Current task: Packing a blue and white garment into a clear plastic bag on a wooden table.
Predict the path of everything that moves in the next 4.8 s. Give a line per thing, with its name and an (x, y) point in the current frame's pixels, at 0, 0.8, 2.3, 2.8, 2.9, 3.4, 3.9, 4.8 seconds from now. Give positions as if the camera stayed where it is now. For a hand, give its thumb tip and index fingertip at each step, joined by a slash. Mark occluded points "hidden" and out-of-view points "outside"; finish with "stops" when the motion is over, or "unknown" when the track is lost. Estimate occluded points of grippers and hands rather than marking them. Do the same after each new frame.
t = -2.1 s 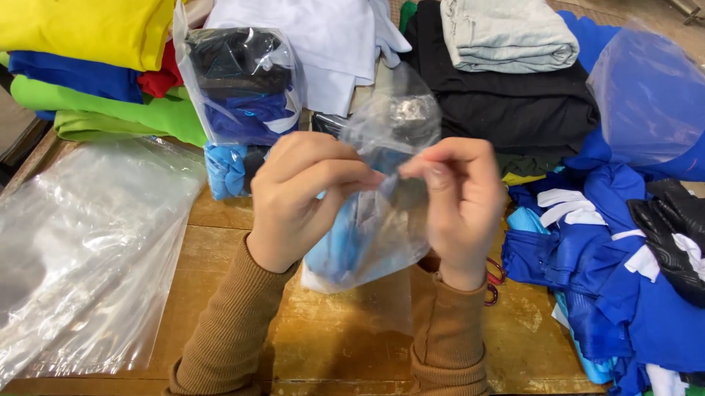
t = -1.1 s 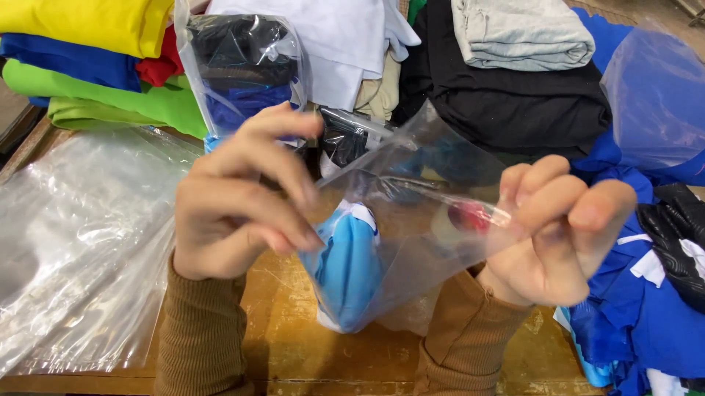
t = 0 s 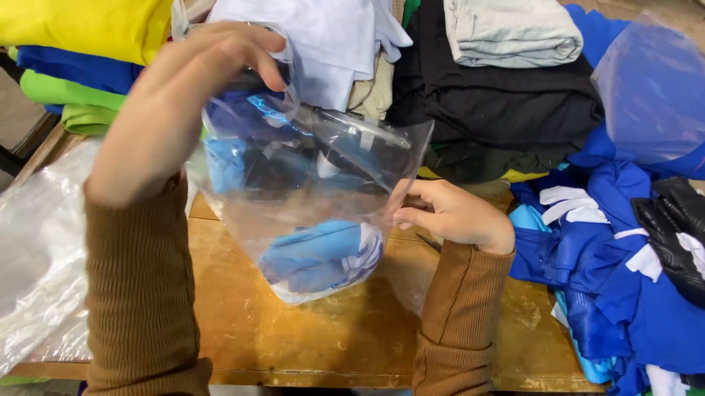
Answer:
clear plastic bag with blue and white garment: (319, 229) (402, 184) (331, 230) (326, 229) (324, 229) (325, 230) (324, 230) (352, 236)
left hand: (236, 45)/(281, 86) (454, 165)/(375, 181) (283, 242)/(266, 203) (279, 245)/(290, 207) (281, 246)/(292, 209) (283, 244)/(295, 211) (282, 243)/(298, 212) (315, 271)/(283, 228)
right hand: (395, 214)/(389, 216) (397, 260)/(416, 216) (467, 230)/(461, 174) (484, 94)/(410, 149) (462, 112)/(415, 161) (435, 138)/(384, 156) (432, 183)/(432, 194) (408, 281)/(426, 242)

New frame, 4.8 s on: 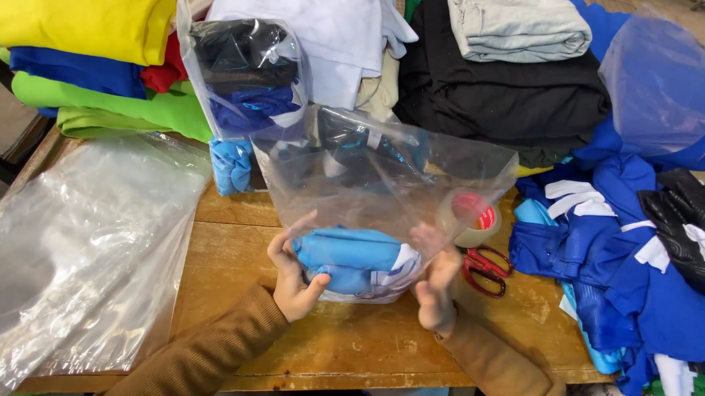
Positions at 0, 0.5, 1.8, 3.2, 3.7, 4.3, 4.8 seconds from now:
clear plastic bag with blue and white garment: (361, 236) (362, 238) (377, 244) (369, 236) (372, 249) (375, 258) (366, 239)
left hand: (325, 273)/(292, 230) (328, 288)/(292, 236) (339, 289)/(340, 239) (332, 276)/(327, 223) (339, 289)/(347, 248) (347, 263)/(363, 251) (346, 240)/(337, 211)
right hand: (419, 279)/(435, 241) (397, 285)/(425, 237) (453, 303)/(495, 271) (518, 304)/(552, 275) (396, 282)/(400, 237) (398, 271)/(389, 206) (400, 249)/(404, 251)

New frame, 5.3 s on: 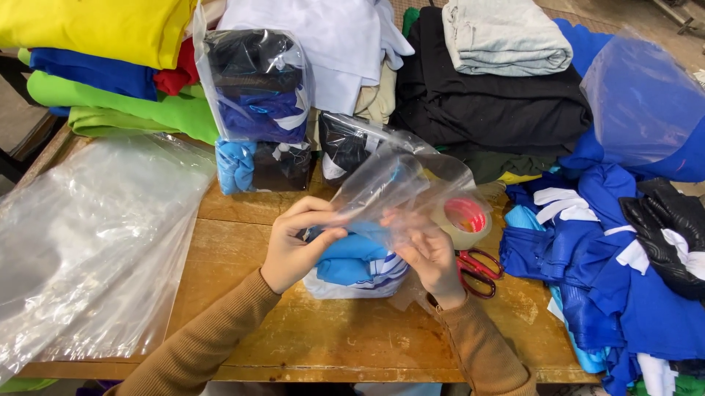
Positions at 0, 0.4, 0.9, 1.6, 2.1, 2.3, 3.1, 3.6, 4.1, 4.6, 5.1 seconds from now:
clear plastic bag with blue and white garment: (361, 236) (379, 232) (371, 253) (368, 245) (378, 282) (378, 270) (392, 226) (393, 228) (390, 230) stops
left hand: (345, 230)/(345, 216) (396, 257)/(392, 223) (456, 173)/(464, 197) (437, 129)/(435, 159) (430, 175)/(429, 179) (441, 167)/(468, 178) (410, 142)/(462, 151) (429, 141)/(471, 143) (433, 140)/(467, 130) (429, 135)/(472, 133) (414, 131)/(479, 102)
right hand: (398, 242)/(389, 226) (397, 245)/(394, 246) (398, 249)/(396, 251) (391, 246)/(391, 249) (382, 269)/(388, 231) (378, 257)/(399, 233) (379, 264)/(409, 257) (384, 266)/(414, 263) (385, 264)/(412, 259) (385, 261)/(402, 235) (380, 270)/(409, 241)

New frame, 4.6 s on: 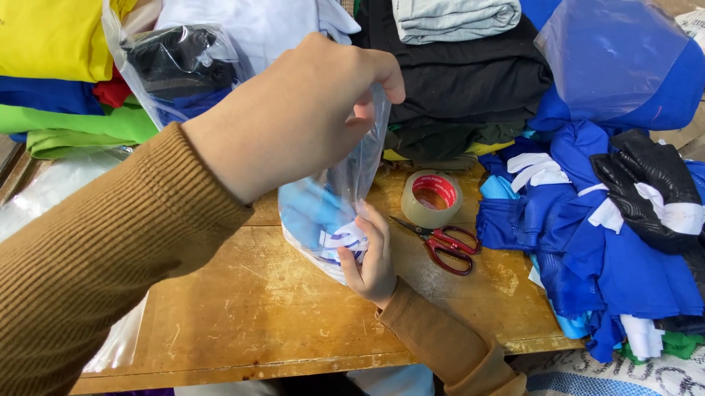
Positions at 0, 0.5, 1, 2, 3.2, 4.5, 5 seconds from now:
clear plastic bag with blue and white garment: (328, 211) (326, 212) (330, 201) (334, 244) (318, 186) (320, 228) (308, 215)
left hand: (342, 111)/(390, 103) (321, 109)/(388, 70) (365, 95)/(393, 104) (426, 127)/(445, 122) (364, 220)/(348, 209) (341, 168)/(325, 205) (360, 192)/(336, 212)
right hand: (344, 247)/(358, 219) (338, 257)/(363, 225) (338, 255)/(367, 224) (340, 235)/(356, 221) (352, 240)/(358, 219) (365, 233)/(368, 226) (370, 225)/(374, 226)

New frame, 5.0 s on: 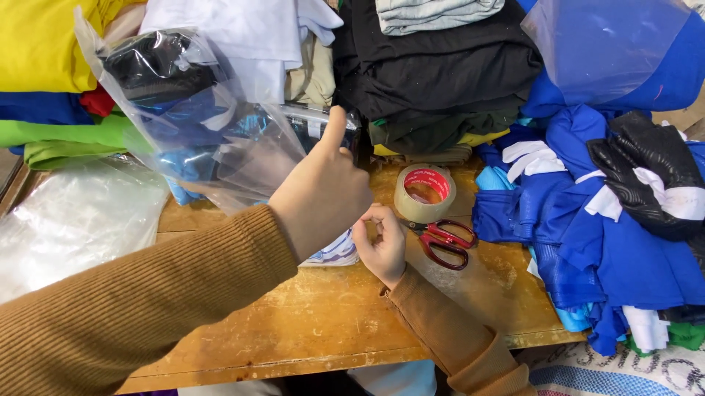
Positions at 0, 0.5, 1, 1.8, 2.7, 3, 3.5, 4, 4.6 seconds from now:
clear plastic bag with blue and white garment: (292, 215) (309, 223) (292, 202) (293, 204) (256, 212) (263, 213) (266, 212) (270, 211) (260, 219)
left hand: (341, 189)/(317, 210) (330, 189)/(327, 176) (269, 226)/(241, 214) (273, 230)/(261, 201) (265, 231)/(244, 214) (265, 234)/(262, 214) (256, 240)/(256, 226) (247, 243)/(259, 222) (254, 232)/(268, 219)
right hand: (358, 222)/(362, 222) (348, 216)/(347, 215) (348, 208)/(347, 207) (341, 216)/(360, 186) (158, 132)/(191, 153) (145, 137)/(183, 153) (148, 121)/(211, 154) (212, 87)/(210, 115) (136, 76)/(178, 74)

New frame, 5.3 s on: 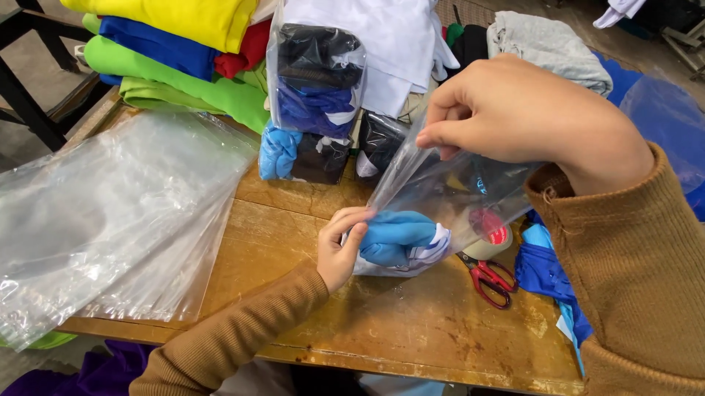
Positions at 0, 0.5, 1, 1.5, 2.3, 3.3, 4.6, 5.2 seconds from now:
clear plastic bag with blue and white garment: (408, 220) (406, 218) (408, 219) (407, 218) (405, 225) (410, 232) (417, 239) (410, 240)
left hand: (364, 224)/(375, 215) (363, 222)/(368, 218) (363, 217)/(369, 214) (360, 220)/(367, 213) (364, 216)/(369, 213) (379, 222)/(382, 213) (394, 219)/(406, 210) (401, 179)/(403, 170)
right hand: (419, 142)/(444, 158) (617, 167)/(606, 160) (426, 249)/(453, 225) (431, 244)/(445, 229) (436, 239)/(440, 236) (446, 236)/(447, 235) (472, 224)/(484, 229) (477, 205)/(474, 201)

